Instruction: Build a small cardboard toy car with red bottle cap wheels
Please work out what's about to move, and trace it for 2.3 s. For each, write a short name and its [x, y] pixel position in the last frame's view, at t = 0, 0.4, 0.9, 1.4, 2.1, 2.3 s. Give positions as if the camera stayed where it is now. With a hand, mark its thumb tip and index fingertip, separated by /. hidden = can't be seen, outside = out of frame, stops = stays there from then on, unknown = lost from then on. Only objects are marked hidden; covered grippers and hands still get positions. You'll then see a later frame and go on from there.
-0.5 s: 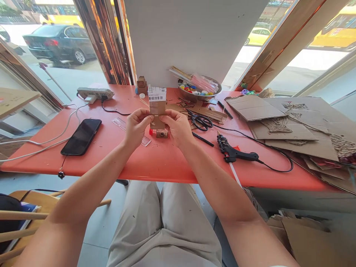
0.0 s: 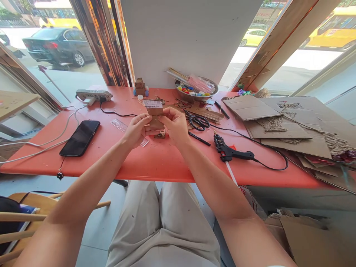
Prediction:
cardboard piece with barcode label: [154, 114] [155, 130] [156, 129] [156, 134] [153, 134] [152, 134]
left hand: [154, 116]/[150, 118] [158, 120]/[160, 131] [166, 128]/[158, 129] [165, 126]/[155, 135] stops
right hand: [157, 117]/[158, 117] [158, 122]/[155, 125] [148, 118]/[160, 124] [146, 119]/[167, 129] [147, 116]/[164, 129] [148, 114]/[163, 128]

